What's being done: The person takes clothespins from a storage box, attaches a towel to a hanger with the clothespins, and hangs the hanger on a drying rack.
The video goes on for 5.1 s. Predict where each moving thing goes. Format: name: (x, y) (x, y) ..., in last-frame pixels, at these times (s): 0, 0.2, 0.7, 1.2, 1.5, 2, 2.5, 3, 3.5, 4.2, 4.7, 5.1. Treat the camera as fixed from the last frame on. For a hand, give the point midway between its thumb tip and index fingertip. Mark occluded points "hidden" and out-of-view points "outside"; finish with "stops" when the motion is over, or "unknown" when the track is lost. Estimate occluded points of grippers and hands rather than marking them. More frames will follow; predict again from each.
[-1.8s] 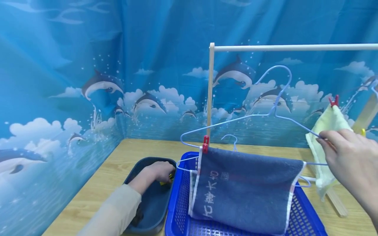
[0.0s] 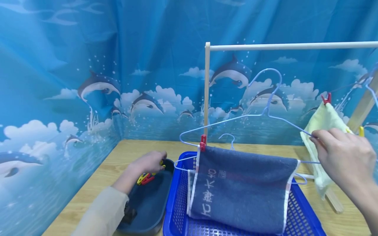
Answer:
light blue wire hanger: (265, 115) (265, 116) (262, 115) (262, 115) (261, 115) (261, 115) (259, 115) stops
yellow clothespin: (162, 164) (158, 162) (155, 154) (159, 152) (164, 150) (176, 148) (193, 145) (210, 144) (220, 144) (244, 150) (266, 155) (276, 157)
left hand: (164, 165) (163, 159) (158, 154) (161, 150) (165, 149) (176, 149) (194, 148) (211, 146) (221, 146) (244, 148) (268, 149) (276, 153)
right hand: (314, 136) (313, 136) (312, 136) (311, 135) (311, 135) (312, 137) (309, 135) stops

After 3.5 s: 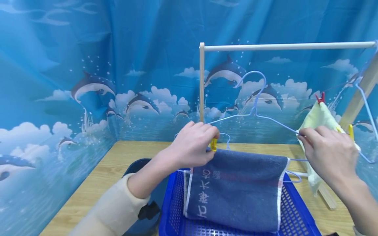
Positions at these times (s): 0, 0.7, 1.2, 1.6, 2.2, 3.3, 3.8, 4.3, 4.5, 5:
navy towel with lettering: (236, 188) (236, 189) (236, 190) (236, 190) (240, 195) (239, 193) (239, 193) (242, 195) (243, 195) (247, 194)
light blue wire hanger: (253, 115) (253, 116) (251, 116) (251, 116) (252, 115) (252, 117) (251, 116) (251, 114) (253, 112) (261, 108)
yellow clothespin: (214, 144) (237, 150) (260, 155) (270, 157) (282, 160) (283, 156) (284, 156) (285, 156) (285, 156) (289, 154)
red clothespin: (196, 143) (196, 140) (196, 144) (196, 143) (196, 143) (196, 144) (196, 143) (195, 142) (196, 140) (200, 135)
left hand: (216, 146) (238, 148) (261, 148) (270, 152) (282, 158) (284, 156) (282, 155) (283, 152) (278, 153) (256, 159)
right hand: (300, 135) (300, 135) (300, 135) (299, 135) (301, 136) (301, 135) (301, 135) (304, 133) (308, 131) (314, 131)

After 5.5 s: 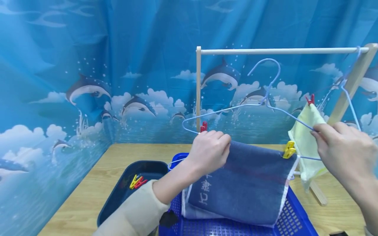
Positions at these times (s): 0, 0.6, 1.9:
navy towel with lettering: (242, 182) (248, 176) (270, 171)
light blue wire hanger: (264, 105) (275, 100) (312, 92)
yellow clothespin: (289, 150) (299, 148) (333, 147)
red clothespin: (204, 128) (211, 124) (236, 114)
left hand: (228, 144) (199, 133) (198, 118)
right hand: (315, 129) (330, 128) (371, 127)

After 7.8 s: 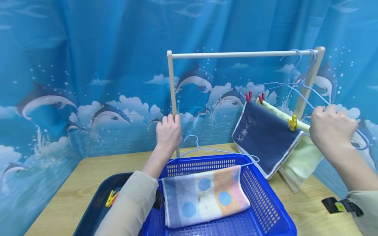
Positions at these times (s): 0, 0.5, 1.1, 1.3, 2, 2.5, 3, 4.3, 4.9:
navy towel with lettering: (266, 138) (265, 136) (275, 145) (279, 137) stops
red clothespin: (248, 98) (247, 96) (256, 101) stops
left hand: (177, 122) (176, 122) (176, 124) (175, 124) (171, 129) (171, 154) (161, 187) (157, 198) (157, 199)
right hand: (322, 121) (324, 120) (318, 112) (313, 114) (279, 126) (254, 141) (237, 141) (233, 154) (234, 153)

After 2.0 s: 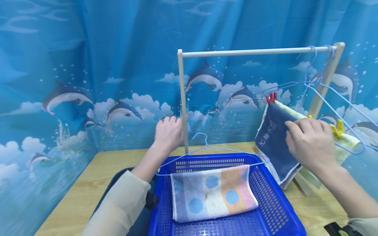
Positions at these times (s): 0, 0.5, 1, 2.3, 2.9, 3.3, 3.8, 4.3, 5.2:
pastel polka-dot towel: (213, 193) (213, 193) (213, 193) (213, 193) (214, 194) (213, 195) (214, 196) (213, 195) (213, 182)
light blue wire hanger: (207, 146) (207, 146) (207, 146) (207, 146) (207, 146) (209, 145) (211, 143) (211, 138) (221, 125)
left hand: (180, 127) (179, 150) (169, 182) (165, 193) stops
right hand: (290, 125) (264, 140) (246, 141) (242, 153) (242, 152) (244, 154) (246, 154) (246, 148) (255, 140)

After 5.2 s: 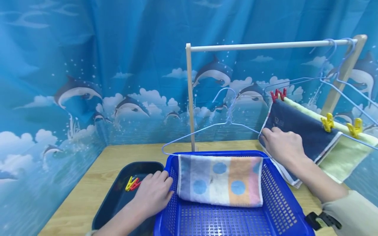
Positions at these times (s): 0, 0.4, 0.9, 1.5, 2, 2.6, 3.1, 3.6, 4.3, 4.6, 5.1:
pastel polka-dot towel: (220, 180) (220, 179) (220, 180) (223, 169) (224, 168) (227, 169) (230, 171) stops
light blue wire hanger: (229, 123) (232, 122) (231, 125) (242, 114) (245, 115) (249, 116) stops
red clothespin: (135, 185) (135, 185) (135, 185) (135, 185) (135, 185) (135, 185) (135, 185) hidden hidden hidden (143, 180)
left hand: (170, 189) (167, 186) (152, 180) (134, 174) (135, 163) (140, 172) (144, 180) (144, 177) (144, 177) (145, 178) (142, 181)
right hand: (264, 139) (268, 140) (268, 139) (277, 133) (282, 134) (286, 137) (289, 138) stops

